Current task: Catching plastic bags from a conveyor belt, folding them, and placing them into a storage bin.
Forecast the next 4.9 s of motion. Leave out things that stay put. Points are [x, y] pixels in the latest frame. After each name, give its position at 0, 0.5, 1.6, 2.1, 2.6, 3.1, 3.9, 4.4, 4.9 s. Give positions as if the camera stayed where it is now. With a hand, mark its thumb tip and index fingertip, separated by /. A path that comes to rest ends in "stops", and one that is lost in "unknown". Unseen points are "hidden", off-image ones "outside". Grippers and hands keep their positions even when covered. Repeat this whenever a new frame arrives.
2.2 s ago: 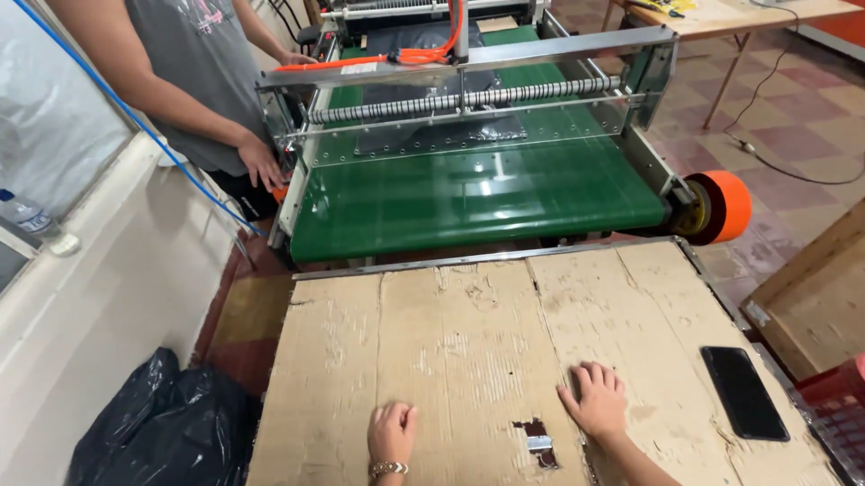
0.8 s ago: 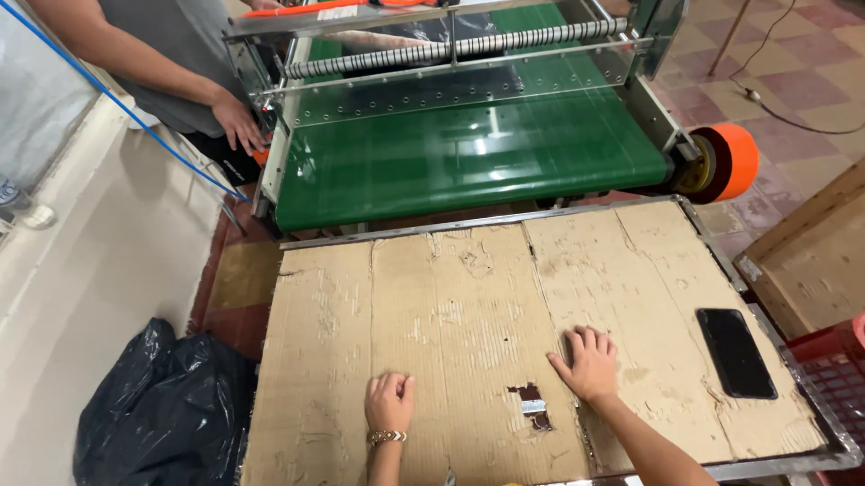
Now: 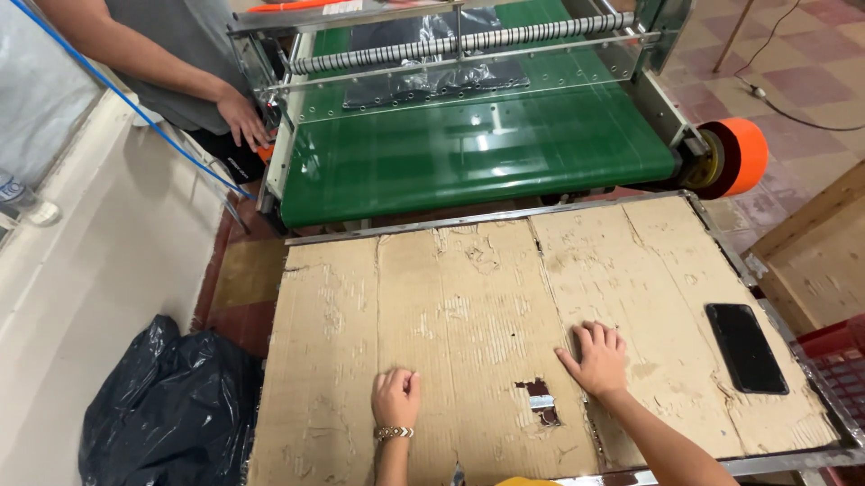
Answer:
black plastic bag: [432, 57] [432, 57] [472, 108] [495, 235] [476, 289] [555, 213] [477, 286] [465, 239] [487, 178]
left hand: [415, 373]/[410, 386] [432, 313]/[430, 317] [423, 234]/[434, 233] [419, 348]/[417, 368] [370, 167]/[364, 166] [332, 413]/[313, 427] [447, 453]/[432, 433] [397, 395]/[358, 372] [434, 301]/[413, 280]
right hand: [556, 349]/[574, 326] [555, 351]/[573, 328] [562, 347]/[575, 328] [603, 316]/[632, 291] [664, 375]/[669, 351] [630, 377]/[643, 375] [549, 437]/[553, 407] [574, 371]/[594, 334] [517, 288]/[531, 259]

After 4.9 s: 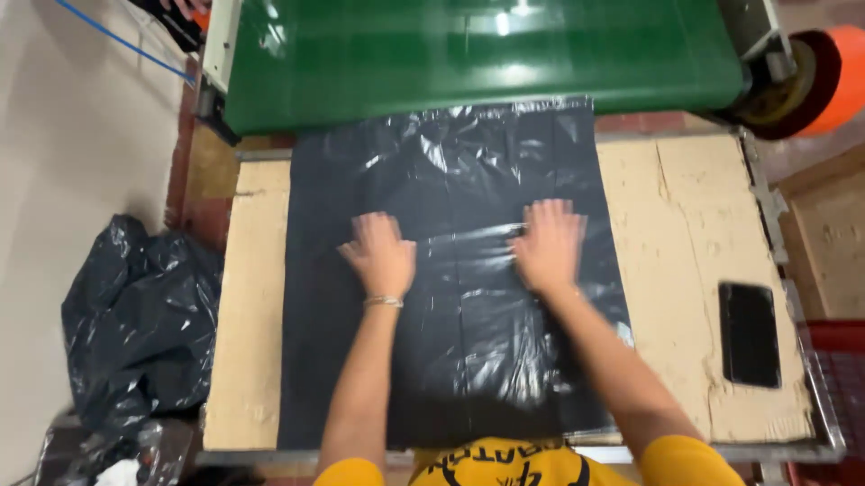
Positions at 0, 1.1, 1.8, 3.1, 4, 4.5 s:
black plastic bag: [453, 277] [461, 283] [457, 315] [463, 317] [468, 319] [463, 336]
left hand: [412, 249]/[389, 223] [303, 192]/[360, 200] [349, 223]/[324, 202] [323, 396]/[326, 384] [401, 317]/[379, 275] [395, 423]/[383, 416]
right hand: [510, 245]/[532, 211] [598, 182]/[608, 173] [574, 236]/[558, 217] [589, 373]/[600, 358] [509, 290]/[527, 250] [394, 438]/[396, 388]

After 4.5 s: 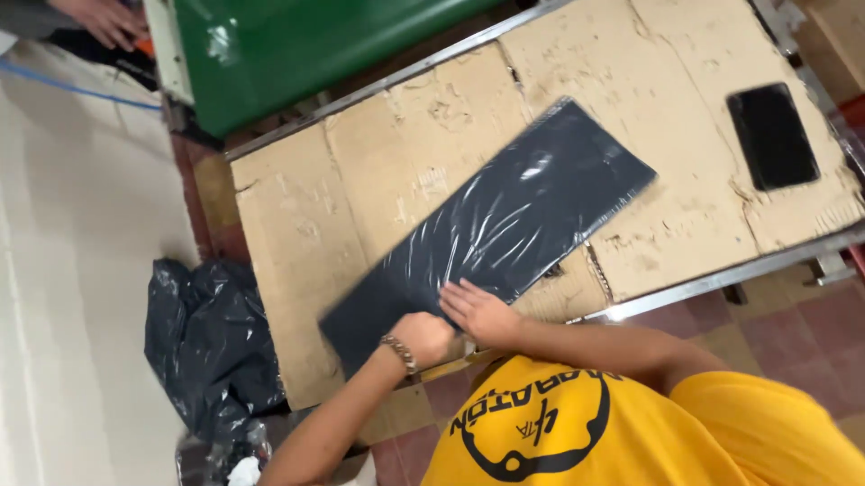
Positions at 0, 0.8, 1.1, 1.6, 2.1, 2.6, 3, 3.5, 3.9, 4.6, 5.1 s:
black plastic bag: [487, 236] [546, 212] [545, 213] [556, 217] outside outside outside outside outside outside hidden
left hand: [450, 332]/[438, 331] [467, 230]/[458, 236] [475, 225]/[462, 231] [528, 192]/[517, 188] outside outside outside outside [723, 226]/[720, 213] [481, 323]/[481, 313] [403, 271]/[398, 260]
right hand: [451, 341]/[438, 299] [578, 257]/[570, 251] [600, 205]/[621, 182] [604, 208]/[620, 197] outside outside outside outside outside [564, 205]/[567, 176] [554, 219]/[560, 183]

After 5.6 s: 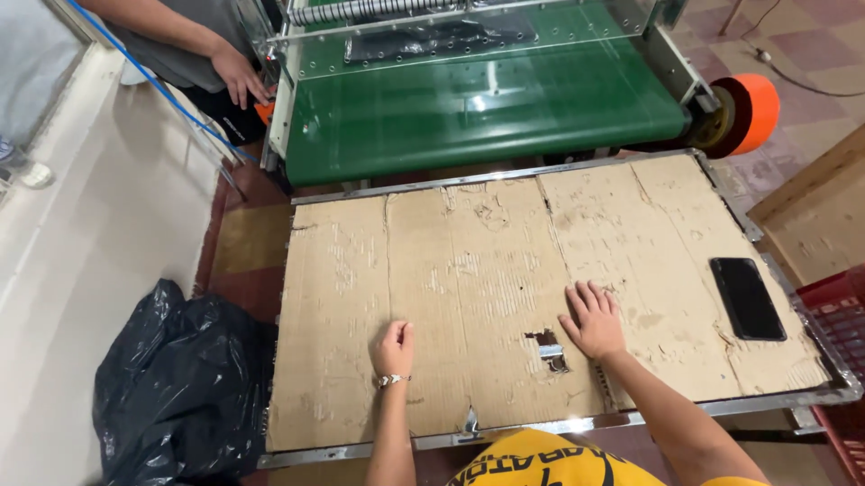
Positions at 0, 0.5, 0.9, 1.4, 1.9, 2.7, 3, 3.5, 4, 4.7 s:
left hand: [408, 326]/[406, 328] [411, 326]/[407, 328] [410, 326]/[407, 329] [413, 326]/[408, 328] [413, 321]/[412, 327] [412, 321]/[410, 325] [411, 322]/[410, 325] [411, 324]/[409, 328] [446, 244]/[444, 246] [436, 170]/[447, 178]

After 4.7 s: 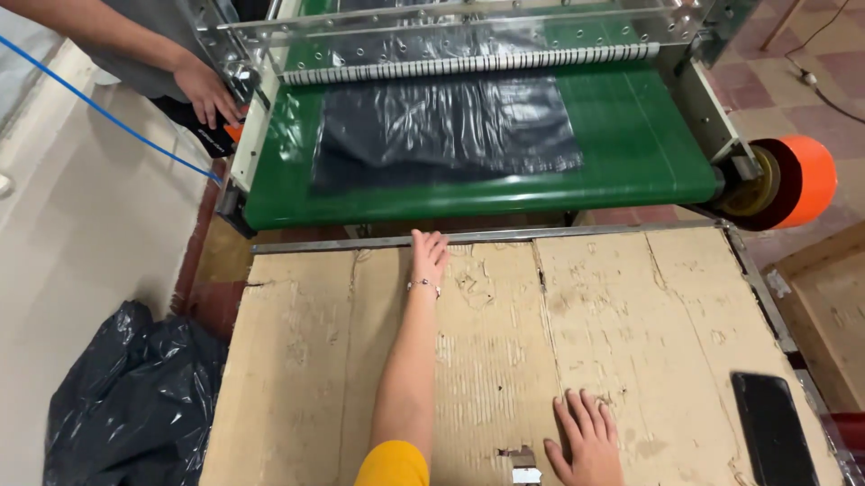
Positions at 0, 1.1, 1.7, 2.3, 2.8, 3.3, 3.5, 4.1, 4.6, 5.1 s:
black plastic bag: [446, 115] outside [438, 281] [441, 292] [452, 386] [456, 401] [449, 395] [461, 375] [462, 348] [468, 339]
left hand: [414, 232]/[429, 235] outside [304, 315]/[277, 314] [278, 396]/[272, 395] outside outside outside/[438, 480] [397, 429]/[367, 395] [421, 330]/[406, 298] [394, 284]/[387, 272]
right hand: [547, 440]/[557, 399] outside [606, 290]/[607, 289] [617, 362]/[628, 364] outside outside outside [547, 438]/[558, 393] [496, 326]/[511, 293] [564, 228]/[600, 213]

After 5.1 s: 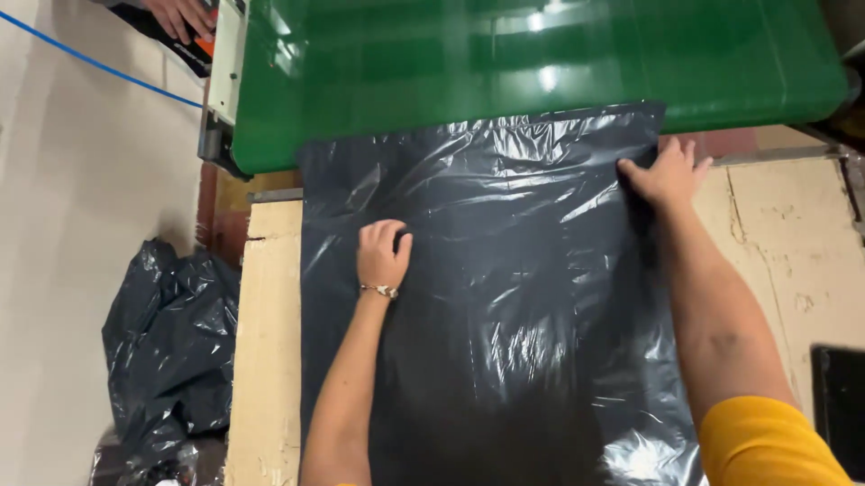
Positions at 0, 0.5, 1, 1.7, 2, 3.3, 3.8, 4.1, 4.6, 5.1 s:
black plastic bag: [493, 304] [500, 320] [497, 350] [491, 351] [502, 353] [492, 407] [499, 407] [503, 396] [507, 397] [508, 403]
left hand: [409, 234]/[400, 220] [326, 212]/[375, 213] [306, 261]/[305, 249] [437, 270]/[423, 231] [340, 254]/[339, 237] [314, 465]/[321, 470] [456, 465]/[436, 422] [382, 429]/[341, 402] [414, 398]/[384, 353] [403, 483]/[396, 476]
right hand: [617, 160]/[666, 138] [641, 203]/[651, 190] [653, 277]/[647, 269] [517, 274]/[523, 228] [621, 243]/[623, 218] [671, 445]/[676, 451] outside/[511, 419] [583, 432]/[617, 378] [572, 372]/[604, 325] outside/[419, 452]

